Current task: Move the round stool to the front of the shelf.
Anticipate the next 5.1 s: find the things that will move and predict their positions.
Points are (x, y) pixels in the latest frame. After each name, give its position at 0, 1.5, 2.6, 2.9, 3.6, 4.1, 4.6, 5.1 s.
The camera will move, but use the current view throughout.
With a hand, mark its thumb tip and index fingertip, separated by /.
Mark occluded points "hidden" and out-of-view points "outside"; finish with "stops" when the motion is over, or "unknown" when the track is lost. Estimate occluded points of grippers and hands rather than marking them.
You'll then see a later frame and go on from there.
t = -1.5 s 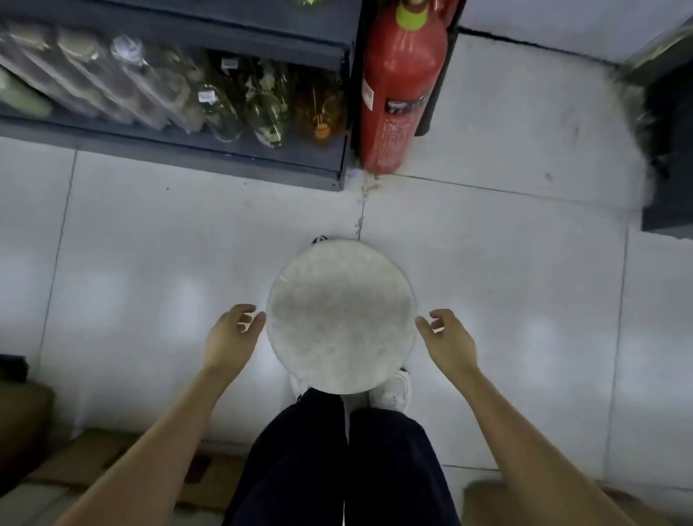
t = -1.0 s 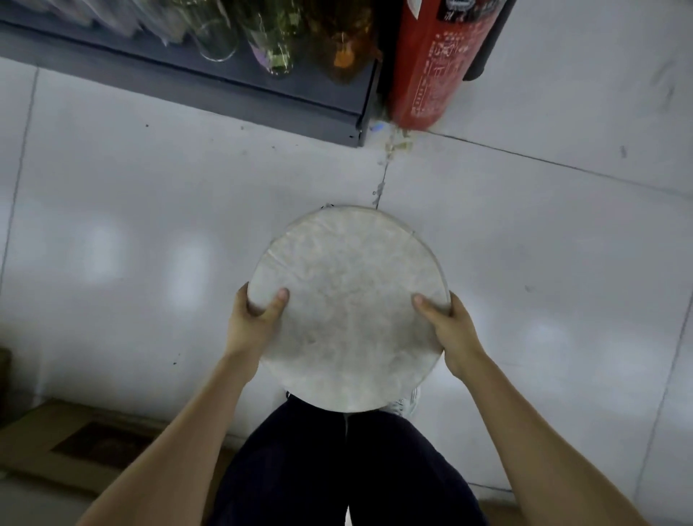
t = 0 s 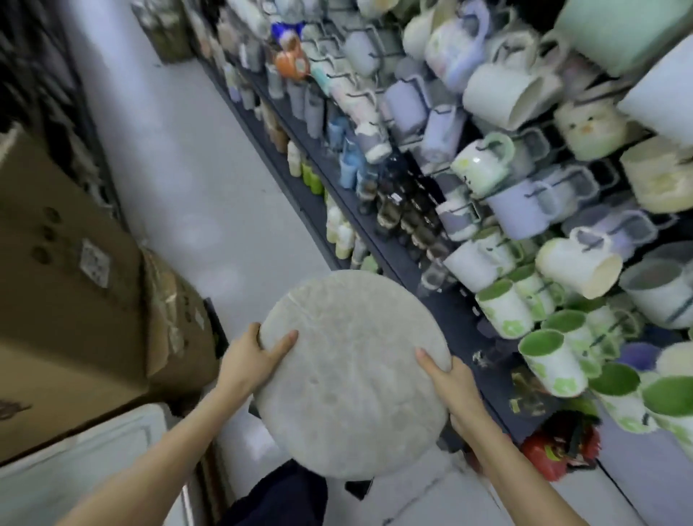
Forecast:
round grey stool: (352, 374) outside outside outside outside outside outside outside
left hand: (296, 330)/(271, 332) outside outside outside outside outside outside outside
right hand: (414, 349)/(418, 350) outside outside outside outside outside outside outside

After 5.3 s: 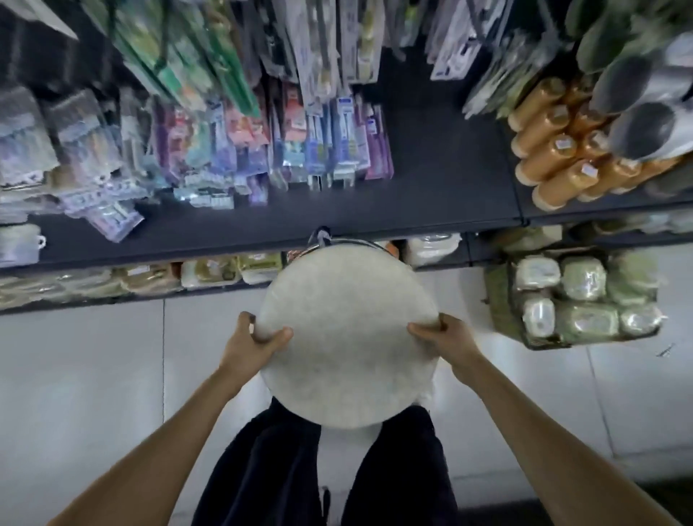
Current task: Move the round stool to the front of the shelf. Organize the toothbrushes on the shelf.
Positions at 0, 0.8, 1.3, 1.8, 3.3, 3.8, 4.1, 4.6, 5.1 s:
round grey stool: (348, 335) (353, 376) (344, 385) (340, 390) hidden hidden hidden hidden hidden
bunch of purple toothbrush packs: (377, 143) (377, 143) (377, 143) (377, 143) (377, 143) (377, 146) (404, 158) (401, 167) (390, 164)
left hand: (291, 328)/(263, 325) (313, 379)/(290, 364) (314, 390)/(296, 372) (305, 329)/(298, 318) (330, 215)/(326, 200) (380, 167)/(382, 139) (375, 164)/(368, 147) (362, 163)/(361, 130) (352, 144)/(347, 121)
right hand: (405, 329)/(413, 326) (394, 371)/(403, 355) (381, 383)/(387, 373) (369, 317)/(375, 304) (367, 215)/(378, 196) (358, 175)/(376, 149) (405, 178)/(413, 164) (396, 193)/(407, 180) (358, 179)/(379, 159)

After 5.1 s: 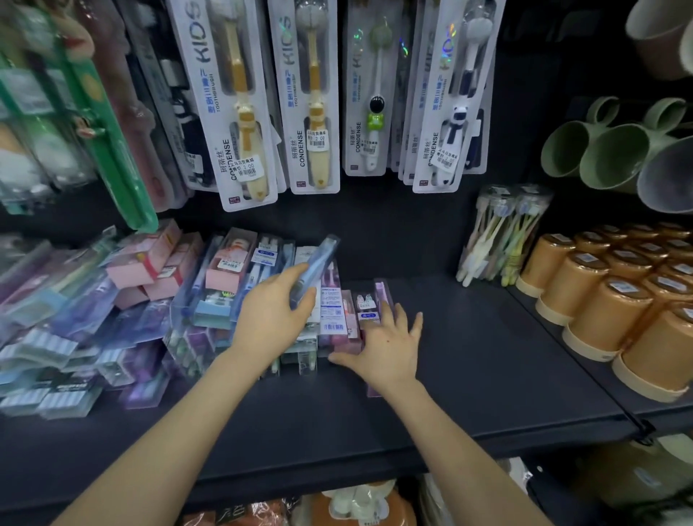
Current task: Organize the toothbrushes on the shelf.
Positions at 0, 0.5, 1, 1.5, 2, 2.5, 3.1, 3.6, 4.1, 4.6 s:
bunch of purple toothbrush packs: (375, 325) (365, 357) stops
blue twin toothbrush pack: (314, 269) (320, 270) (345, 287) (336, 279) (428, 304) (397, 335) (403, 342) stops
pink toothbrush box: (346, 322) (346, 322) (350, 373) (475, 333) (480, 320) stops
pink toothbrush box: (231, 260) (231, 260) (231, 260) (231, 260) (231, 260) (231, 260) (197, 265) outside (87, 320) (419, 306)
pink toothbrush box: (144, 254) (144, 254) (144, 254) (144, 254) (144, 254) (144, 254) (144, 254) (142, 260) (235, 303) (472, 361)
left hand: (311, 286)/(304, 258) (316, 278)/(310, 256) (334, 301)/(331, 275) (326, 287)/(319, 265) (424, 320)/(414, 292) (299, 298)/(287, 287) (167, 273)/(175, 258) outside (51, 329)/(57, 308) (420, 324)/(411, 304)
right hand: (326, 352)/(359, 327) (333, 355)/(346, 319) (341, 409)/(358, 388) (471, 349)/(471, 332) (426, 301)/(431, 285) (403, 323)/(401, 320) (283, 282)/(281, 279) (92, 283)/(116, 262) (222, 316)/(227, 288) (467, 382)/(476, 360)

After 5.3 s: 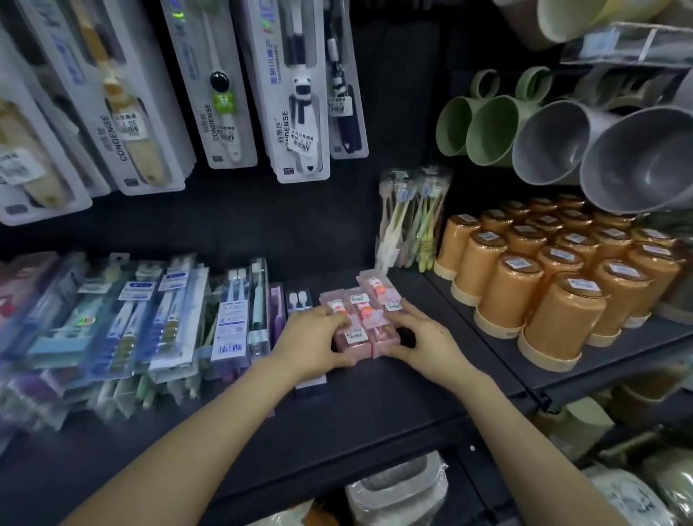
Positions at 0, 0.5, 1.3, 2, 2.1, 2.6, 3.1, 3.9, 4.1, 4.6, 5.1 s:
pink toothbrush box: (383, 296) (383, 298) (386, 311) stops
pink toothbrush box: (344, 322) (335, 311) (337, 323) stops
pink toothbrush box: (371, 320) (361, 308) (356, 324) stops
pink toothbrush box: outside outside outside (49, 296) (53, 295) (166, 298) (410, 295) (384, 284) (370, 287) (389, 285) (389, 285)
pink toothbrush box: outside outside outside outside outside outside (251, 303) (340, 296) (327, 292) (325, 298) (325, 298)
left hand: (357, 353)/(351, 316) (349, 337)/(344, 299) outside outside outside outside (257, 342)/(238, 296) (356, 317)/(360, 292) (318, 320)/(317, 293) outside outside
right hand: (381, 346)/(382, 310) (380, 336)/(384, 312) outside outside/(34, 280) outside/(36, 279) (159, 323)/(162, 294) (403, 328)/(409, 298) (394, 313)/(387, 293) (345, 292)/(343, 269) (34, 363)/(63, 321) (47, 341)/(75, 308)

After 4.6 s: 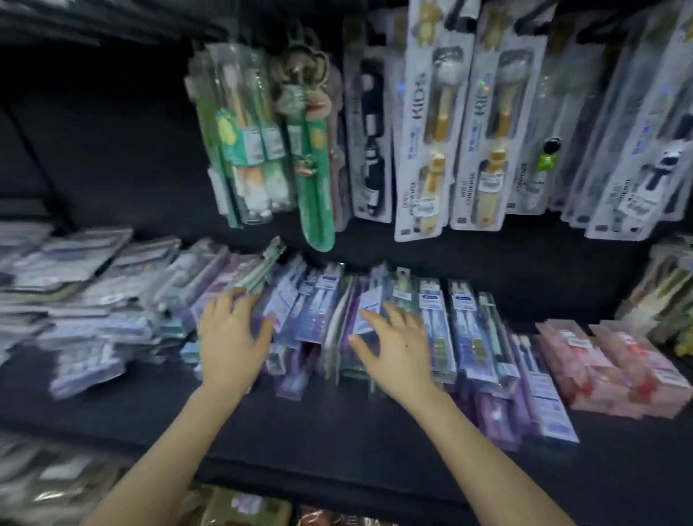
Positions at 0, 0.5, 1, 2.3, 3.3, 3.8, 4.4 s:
pink toothbrush box: hidden (360, 331) (360, 331) (357, 326) (478, 307) (629, 359) (620, 356)
blue toothbrush pack with label: (371, 300) (377, 301) (390, 292) (464, 318) (481, 349) hidden hidden
left hand: (267, 317)/(253, 306) (289, 317)/(266, 291) (343, 350)/(338, 317) (361, 327)/(354, 309) (472, 318)/(471, 296) (629, 408)/(633, 390) (609, 370)/(584, 332)
right hand: (351, 334)/(361, 308) (358, 321)/(367, 300) (405, 311)/(403, 293) (447, 329)/(455, 311) (528, 353)/(522, 332) (632, 365)/(636, 342) (646, 348)/(639, 343)

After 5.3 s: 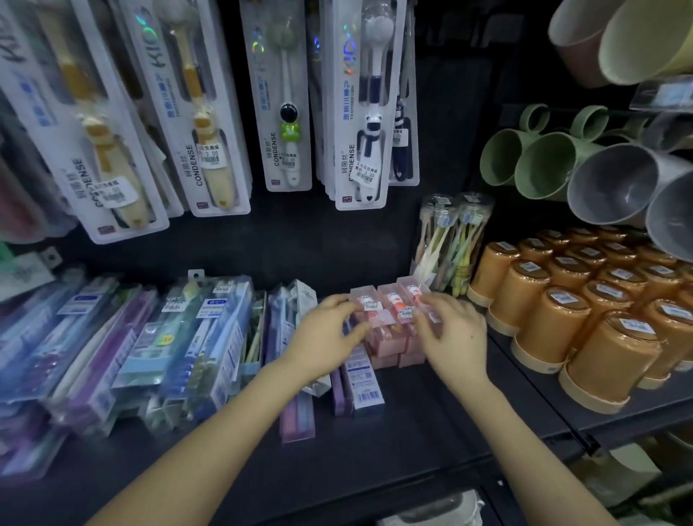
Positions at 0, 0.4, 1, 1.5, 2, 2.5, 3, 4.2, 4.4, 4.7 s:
white and clear toothbrush box: (307, 325) (279, 336) (244, 333) (102, 308) (103, 322) stops
blue twin toothbrush pack: hidden hidden hidden (242, 476) (242, 476) (242, 476) outside outside outside (241, 492)
left hand: (368, 321)/(362, 300) (317, 387)/(310, 348) (215, 360)/(225, 330) (95, 348)/(84, 332) (151, 417)/(155, 402) (127, 494)/(133, 467) outside outside outside (163, 525)/(207, 474)
right hand: (417, 314)/(420, 302) (307, 401)/(331, 383) (307, 380)/(321, 357) (251, 376)/(275, 343) (215, 467)/(238, 423) outside outside outside outside outside/(198, 521)

